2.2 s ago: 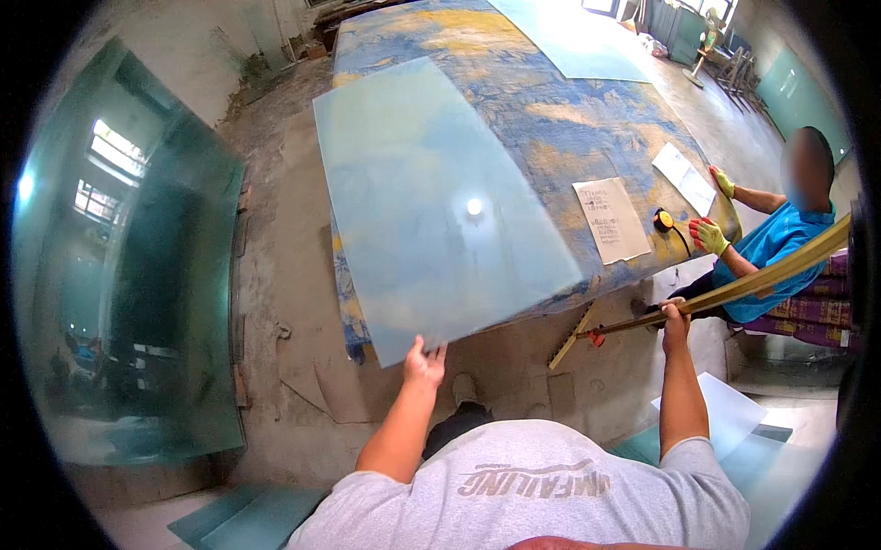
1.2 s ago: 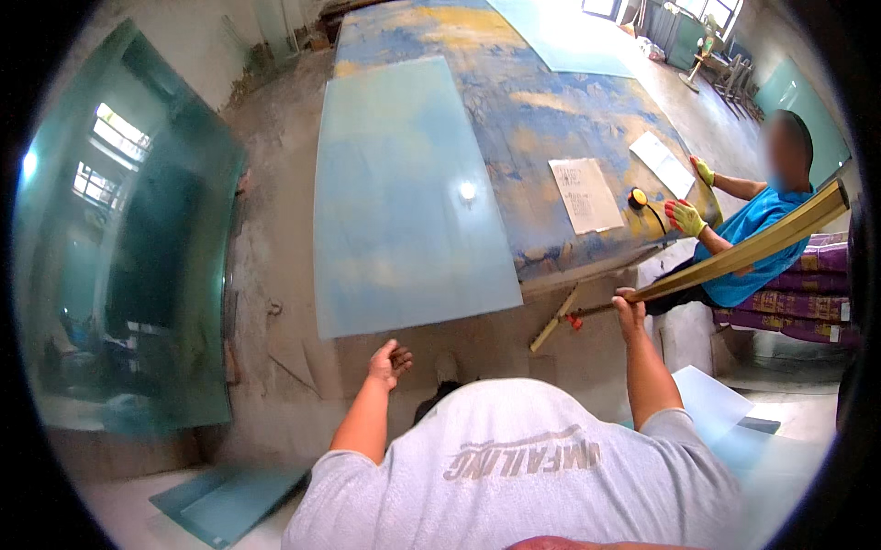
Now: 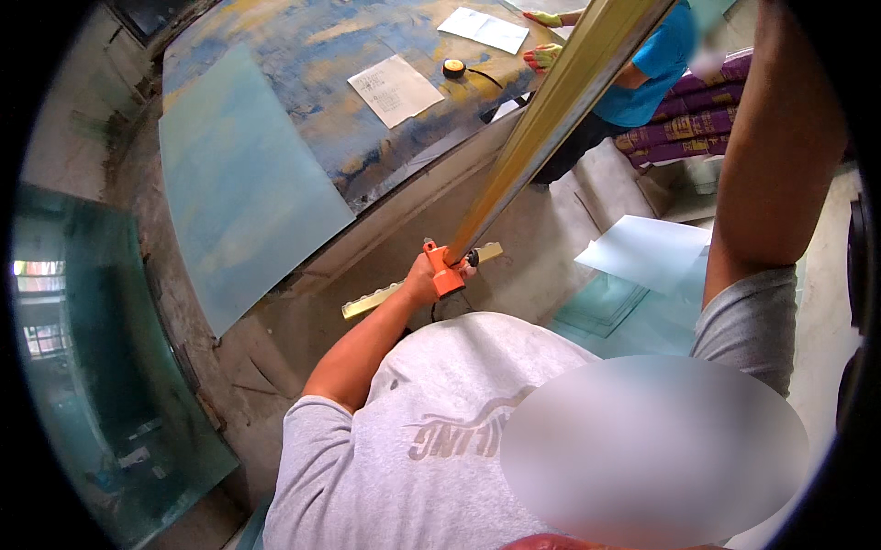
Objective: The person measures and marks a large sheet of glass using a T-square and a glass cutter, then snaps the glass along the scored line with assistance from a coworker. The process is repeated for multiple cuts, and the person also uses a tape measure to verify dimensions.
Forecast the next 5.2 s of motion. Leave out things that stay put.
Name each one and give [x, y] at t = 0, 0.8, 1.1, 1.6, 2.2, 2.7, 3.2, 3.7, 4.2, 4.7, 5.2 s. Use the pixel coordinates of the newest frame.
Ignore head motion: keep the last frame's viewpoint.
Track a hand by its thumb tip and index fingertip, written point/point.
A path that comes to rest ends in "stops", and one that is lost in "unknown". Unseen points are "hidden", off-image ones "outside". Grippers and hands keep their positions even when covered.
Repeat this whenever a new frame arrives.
yellow T-square glass cutter with orange head: [537, 137] [490, 35] [380, 35] [297, 56] hidden [55, 318] [39, 320] hidden hidden hidden [55, 412]
left hand: [464, 266]/[465, 265] [454, 252]/[445, 241] [413, 260]/[404, 242] [343, 309]/[335, 293] [348, 337]/[336, 339] [115, 342]/[187, 336] [201, 352]/[256, 349] [67, 336]/[128, 363] [44, 338]/[117, 367] unknown
right hand: outside [447, 215]/[441, 218] [399, 267]/[390, 219] [314, 321]/[310, 282] unknown

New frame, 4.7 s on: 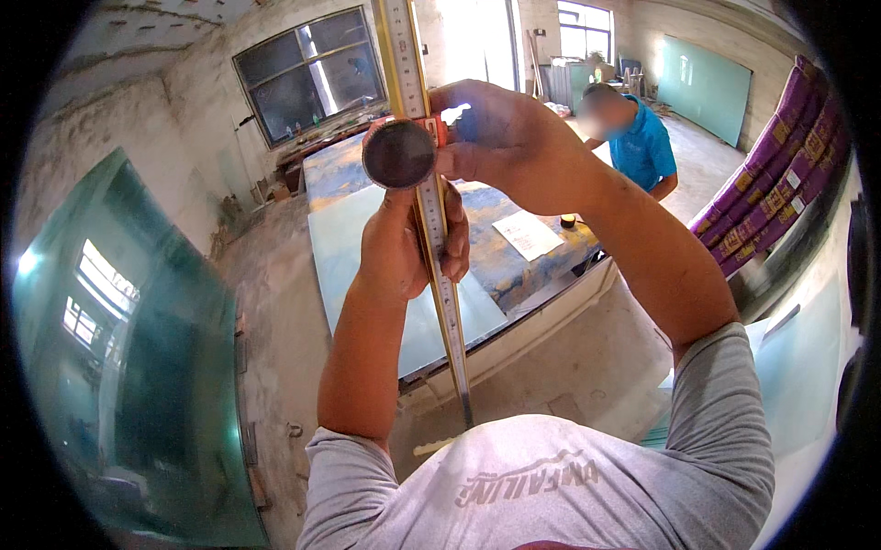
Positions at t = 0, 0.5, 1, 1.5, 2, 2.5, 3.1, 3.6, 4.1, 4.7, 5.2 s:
yellow T-square glass cutter with orange head: [429, 213] [407, 232] [426, 218] [427, 225] [441, 229] [446, 234] [448, 230] [447, 224] [475, 246] [487, 242] [471, 264]
left hand: [394, 170]/[452, 210] [360, 163]/[425, 150] [368, 126]/[449, 175] [366, 139]/[448, 182] [385, 152]/[462, 193] [388, 154]/[462, 197] [388, 156]/[465, 197] [404, 159]/[464, 195] [453, 219]/[487, 244] [473, 126]/[516, 163] [502, 370]/[497, 375]
right hand: [441, 162]/[426, 121] [438, 197]/[427, 133] [471, 340]/[457, 364] [476, 342]/[459, 360] [512, 159]/[513, 102] [490, 120]/[479, 106] [492, 103]/[483, 127] [465, 91]/[462, 132] [478, 187]/[484, 190] [492, 406]/[486, 396] [467, 301]/[476, 300]

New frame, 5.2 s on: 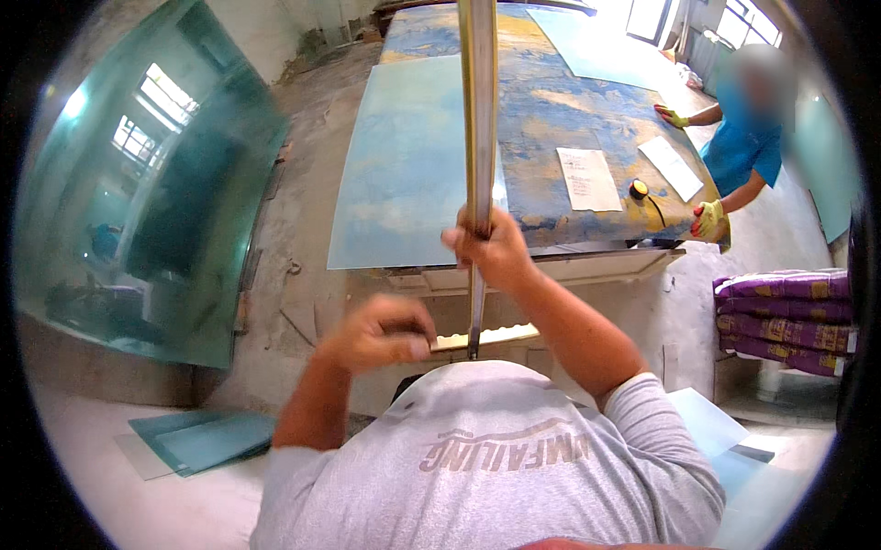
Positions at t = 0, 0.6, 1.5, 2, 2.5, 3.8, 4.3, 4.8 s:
yellow T-square glass cutter with orange head: [479, 192] [417, 150] [409, 150] [412, 155] [413, 155] [412, 163] stops
left hand: [431, 339]/[429, 337] [412, 299]/[416, 298] [414, 289]/[416, 294] [410, 287]/[413, 299] [412, 290]/[413, 298] [409, 292]/[413, 300] [401, 283]/[405, 294] [404, 291]/[407, 297]
right hand: [448, 235]/[465, 237] [373, 104]/[386, 115] [385, 99]/[393, 104] [403, 112]/[409, 116] [403, 112]/[408, 116] [403, 108]/[408, 114] [399, 118]/[407, 122] [405, 126]/[412, 129]

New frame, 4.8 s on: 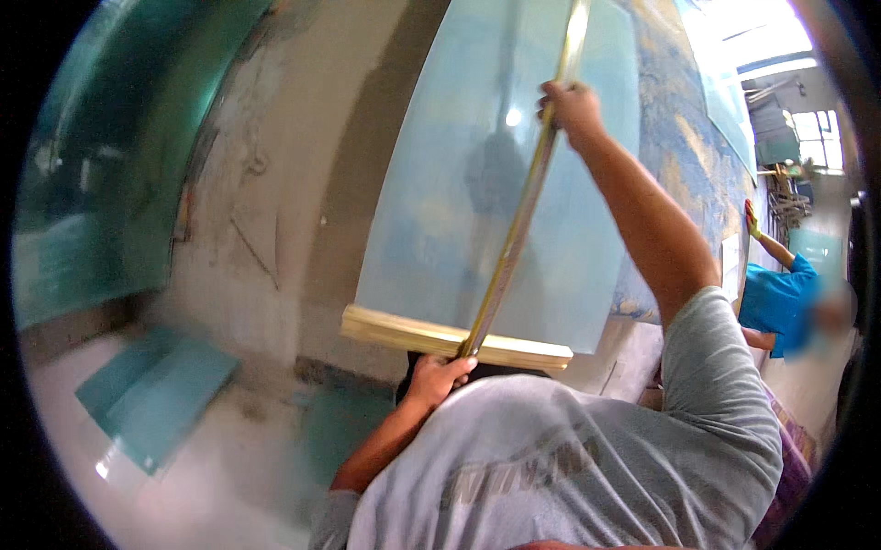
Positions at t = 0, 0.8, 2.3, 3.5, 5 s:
large frosted glass sheet: [502, 172] [502, 172] [502, 172] [502, 172] [526, 186]
yellow T-square glass cutter with orange head: [537, 172] [434, 102] [607, 199] [669, 335] [675, 313]
left hand: [470, 365]/[466, 363] [371, 334]/[371, 333] [563, 363]/[559, 365] [473, 414]/[456, 412] [289, 396]/[288, 401]
right hand: [545, 87]/[548, 94] [434, 68]/[449, 79] [607, 143]/[604, 156] [655, 334]/[653, 337] [489, 362]/[513, 332]

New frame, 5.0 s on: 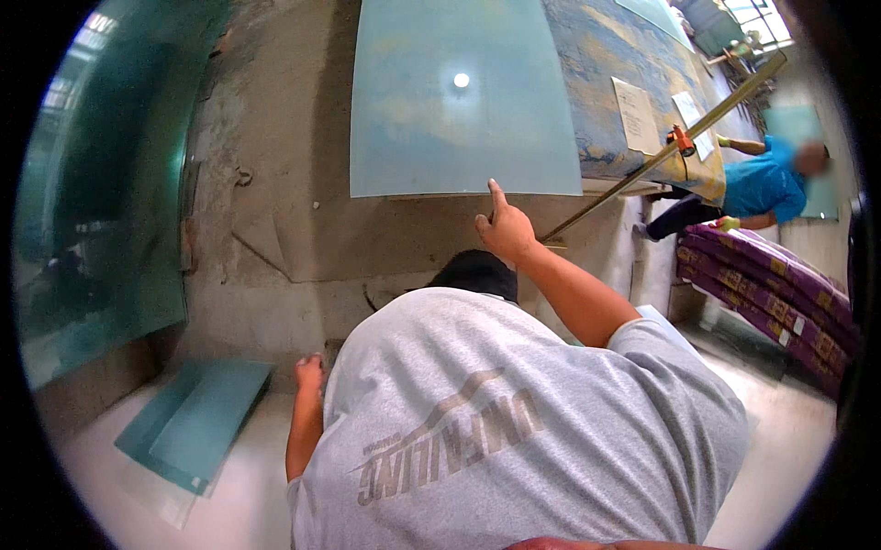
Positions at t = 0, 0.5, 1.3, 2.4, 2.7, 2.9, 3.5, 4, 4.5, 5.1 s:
large frosted glass sheet: [461, 80] [442, 67] [407, 28] outside outside outside outside outside outside outside
left hand: [320, 352]/[321, 359] [272, 313]/[272, 321] [177, 178]/[173, 185] outside outside outside outside outside outside outside
right hand: [484, 221]/[495, 189] [363, 190]/[372, 187] [305, 142]/[337, 134] [339, 60]/[340, 67] [335, 46]/[326, 50] [340, 39]/[328, 44] [337, 55]/[325, 56] [248, 79]/[241, 80] [216, 53]/[214, 59] [200, 51]/[197, 65]

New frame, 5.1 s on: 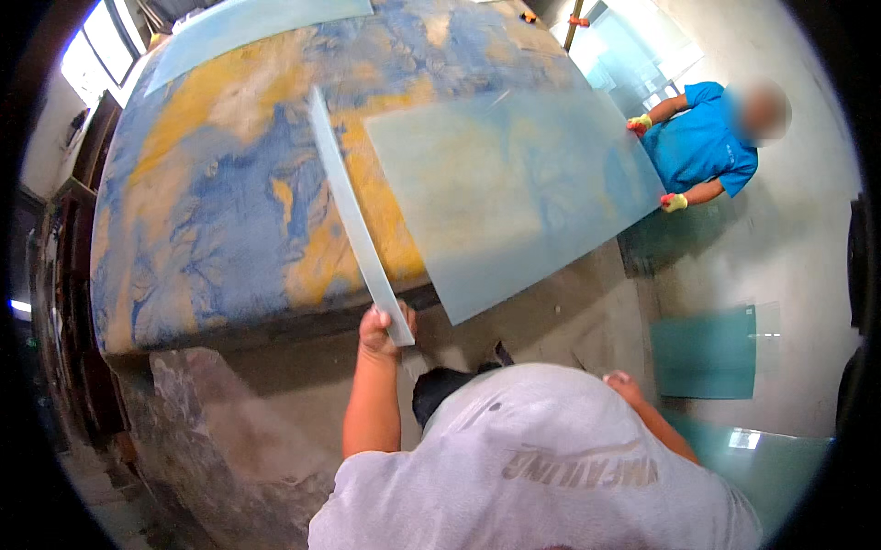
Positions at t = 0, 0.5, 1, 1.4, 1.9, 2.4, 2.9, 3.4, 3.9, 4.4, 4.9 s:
narrow frosted glass strip: [352, 220] [282, 289] [273, 299] [317, 398] [345, 403] [330, 386] [330, 396] [328, 371] [313, 329] hidden hidden
left hand: [392, 314]/[405, 299] [325, 357]/[327, 350] [286, 365]/[294, 375] [346, 464]/[353, 469] [356, 452]/[362, 464] [336, 436]/[337, 445] [336, 447]/[337, 457] [331, 422]/[333, 434] [281, 339]/[270, 350] [329, 379]/[336, 392] [375, 348]/[372, 354]
right hand: [605, 380]/[605, 382] [575, 349]/[576, 347] [533, 342]/[535, 340] [539, 342]/[542, 339] [548, 325]/[548, 326] [565, 348]/[565, 347] [558, 356]/[561, 356] [562, 345]/[563, 344] [541, 339]/[544, 340] [561, 368]/[561, 369] [570, 359]/[569, 360]

